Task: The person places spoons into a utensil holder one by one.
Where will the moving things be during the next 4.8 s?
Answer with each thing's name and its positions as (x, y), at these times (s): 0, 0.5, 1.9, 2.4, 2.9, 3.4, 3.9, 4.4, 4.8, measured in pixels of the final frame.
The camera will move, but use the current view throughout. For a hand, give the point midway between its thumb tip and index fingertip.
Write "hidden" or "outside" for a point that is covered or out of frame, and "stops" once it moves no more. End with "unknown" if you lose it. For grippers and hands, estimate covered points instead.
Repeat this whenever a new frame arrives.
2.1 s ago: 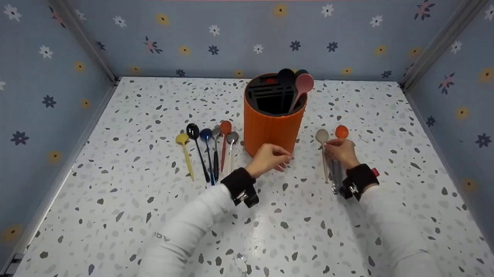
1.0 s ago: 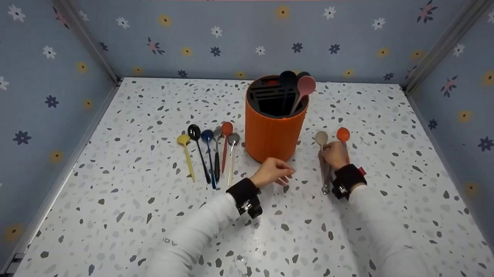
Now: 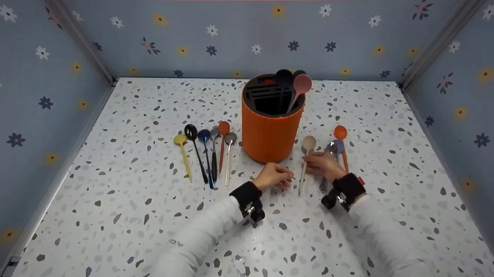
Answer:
beige plastic spoon: (305, 162) (302, 165) (308, 151) (315, 137) (318, 125) (320, 108) (321, 91) (324, 67) (321, 64)
left hand: (287, 173) (290, 175) (296, 167) (300, 156) (301, 145) (303, 131) (303, 115) (302, 93) (299, 88)
right hand: (299, 154) (296, 157) (304, 142) (310, 129) (314, 118) (317, 102) (318, 85) (320, 62) (318, 58)

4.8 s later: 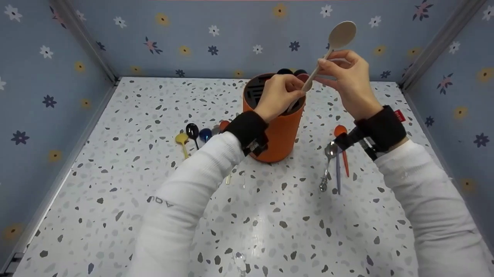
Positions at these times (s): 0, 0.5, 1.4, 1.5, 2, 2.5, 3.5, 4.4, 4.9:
beige plastic spoon: (321, 64) (319, 66) (298, 91) (300, 98) stops
left hand: (299, 88) (297, 87) (289, 97) (289, 100) (289, 119) (287, 134) (287, 159) (289, 170) (290, 177)
right hand: (318, 57) (315, 59) (310, 88) (312, 91) (315, 107) (319, 128) (326, 153) (322, 159) (317, 159)

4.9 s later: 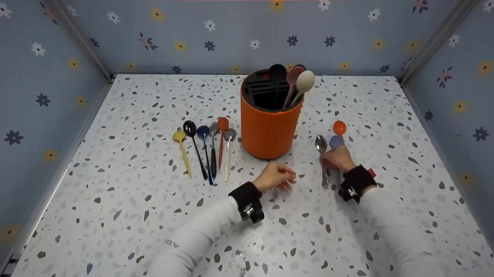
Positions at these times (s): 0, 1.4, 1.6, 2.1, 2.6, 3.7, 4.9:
silver spoon with ornate handle: (323, 160) (310, 159) (310, 158) (307, 154) (308, 147) (310, 130) (319, 88)
left hand: (289, 173) (301, 174) (302, 173) (301, 170) (298, 166) (297, 149) (301, 110)
right hand: (316, 155) (303, 150) (304, 150) (301, 147) (303, 142) (306, 122) (316, 80)

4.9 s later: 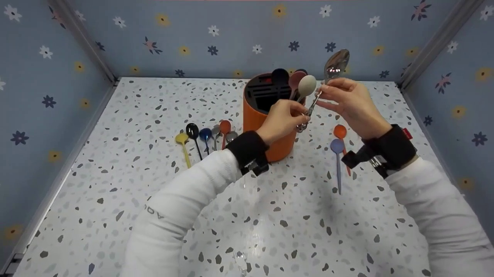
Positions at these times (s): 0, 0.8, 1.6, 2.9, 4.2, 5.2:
silver spoon with ornate handle: (321, 92) (318, 72) (311, 73) (294, 104) stops
left hand: (303, 113) (296, 95) (288, 89) (235, 94) (225, 134) (226, 141)
right hand: (318, 84) (314, 66) (307, 65) (309, 105) (292, 145) (282, 162)

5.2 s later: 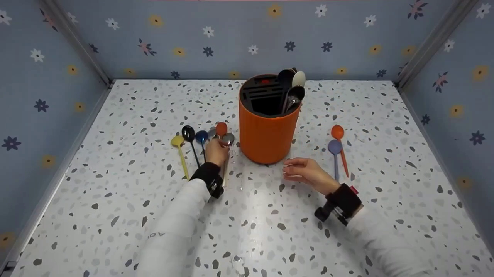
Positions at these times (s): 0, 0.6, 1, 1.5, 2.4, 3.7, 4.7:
metal spoon with cream handle: (227, 158) (231, 154) (231, 154) (230, 158) (242, 167) (246, 159) (249, 132)
left hand: (223, 142) (223, 147) (221, 146) (224, 147) (234, 159) (239, 150) (243, 118)
right hand: (279, 164) (279, 169) (281, 172) (271, 177) (253, 182) (251, 179) (255, 154)

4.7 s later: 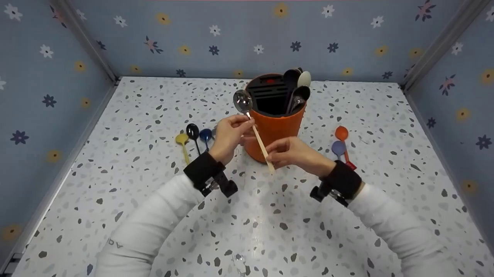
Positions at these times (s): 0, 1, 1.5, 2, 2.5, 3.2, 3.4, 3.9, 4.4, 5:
metal spoon with cream handle: (255, 131) (257, 85) (255, 70) (257, 71) (256, 78) (278, 98) stops
left hand: (248, 117) (249, 71) (248, 57) (249, 58) (249, 67) (235, 78) (228, 86) (218, 116) (215, 129) (213, 133)
right hand: (259, 153) (262, 112) (260, 96) (260, 93) (259, 93) (251, 104) (248, 112) (247, 135) (253, 153) (261, 161)

